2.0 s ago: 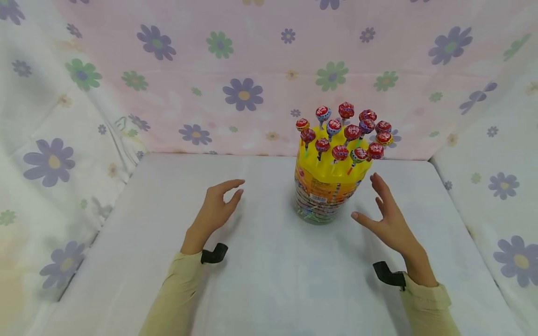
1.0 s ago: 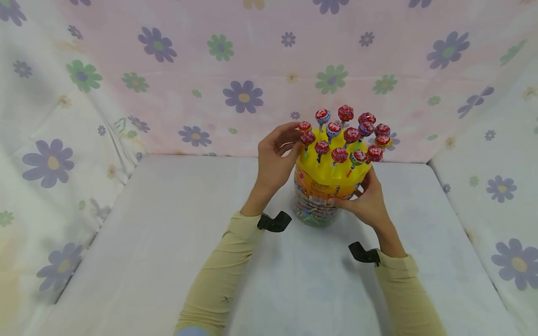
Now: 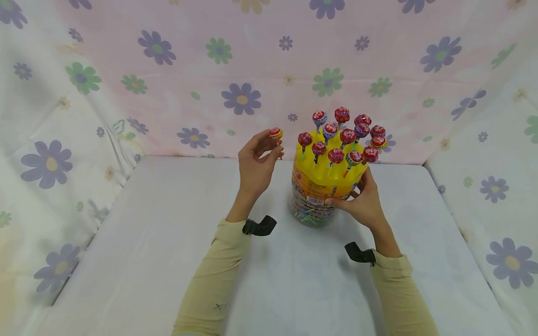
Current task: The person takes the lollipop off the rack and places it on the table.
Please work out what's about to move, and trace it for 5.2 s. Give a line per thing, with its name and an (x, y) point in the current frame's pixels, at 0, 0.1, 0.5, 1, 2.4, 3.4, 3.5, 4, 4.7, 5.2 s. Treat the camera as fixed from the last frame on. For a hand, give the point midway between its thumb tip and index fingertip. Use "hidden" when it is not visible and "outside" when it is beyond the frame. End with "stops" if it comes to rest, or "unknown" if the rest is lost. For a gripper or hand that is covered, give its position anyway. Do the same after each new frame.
red and yellow lollipop with orange stick: (276, 135) (274, 140) (263, 155) (263, 170) (266, 182) hidden hidden hidden hidden hidden
left hand: (272, 140) (269, 144) (260, 158) (259, 175) (259, 186) (266, 174) (271, 170) (290, 150) (301, 148) (296, 139)

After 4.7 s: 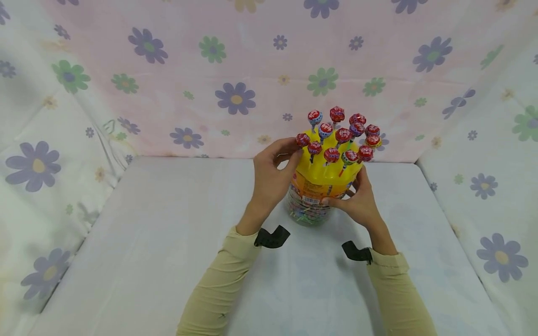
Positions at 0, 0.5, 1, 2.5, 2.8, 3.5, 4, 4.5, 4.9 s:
dark red lollipop with green stick: (303, 140) (296, 132) (276, 145) (251, 179) stops
left hand: (296, 147) (291, 139) (272, 149) (246, 181) (247, 182) (244, 182) (258, 167) (288, 157) (304, 154)

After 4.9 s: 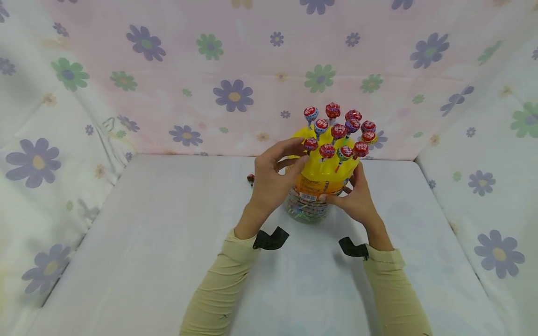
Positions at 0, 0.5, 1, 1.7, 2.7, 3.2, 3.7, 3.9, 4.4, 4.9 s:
dark red lollipop with yellow stick: (310, 146) (309, 146) (299, 141) (263, 156) (242, 176) (241, 181) stops
left hand: (300, 150) (303, 150) (292, 145) (258, 159) (238, 178) (236, 183) (236, 183) (234, 181) (245, 160) (271, 132)

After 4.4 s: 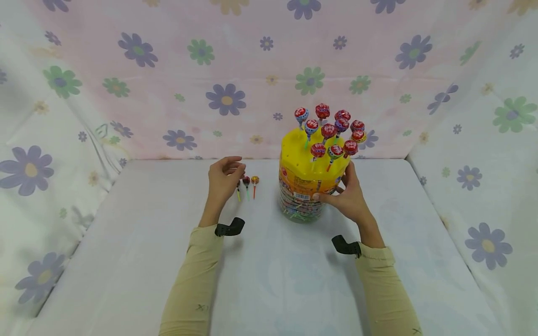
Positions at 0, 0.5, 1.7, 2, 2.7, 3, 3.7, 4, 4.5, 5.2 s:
blue and red lollipop with yellow stick: (301, 116) (301, 116) (302, 118) (295, 112) (272, 119) (254, 134) (224, 178) (227, 183) (230, 186) hidden
left hand: (239, 162) (263, 133) (295, 127) (291, 122) (267, 127) (250, 141) (220, 182) (221, 188) (223, 189) (246, 163)

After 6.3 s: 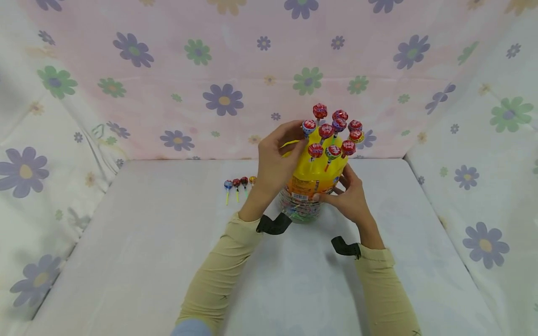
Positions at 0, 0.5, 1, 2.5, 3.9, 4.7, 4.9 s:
blue and red lollipop with green stick: (308, 127) (307, 119) (267, 127) (219, 187) stops
left hand: (300, 132) (298, 126) (261, 134) (212, 188) (294, 148) (309, 155) (308, 153)

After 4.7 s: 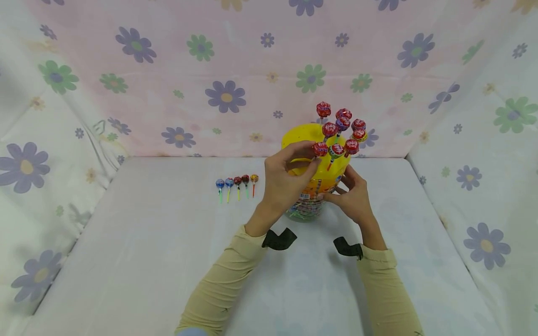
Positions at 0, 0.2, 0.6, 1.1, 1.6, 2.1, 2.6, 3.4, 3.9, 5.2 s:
bright red lollipop with yellow stick: (319, 150) (319, 149) (293, 137) (223, 152) (209, 180) (211, 184) stops
red and pink wrapped lollipop: (324, 110) (324, 110) (324, 110) (324, 110) (324, 110) (324, 110) (324, 110) (324, 110) (326, 108) (206, 147)
left hand: (312, 153) (311, 151) (287, 140) (220, 154) (205, 181) (205, 186) (211, 171) (295, 124) (317, 115) (203, 150)

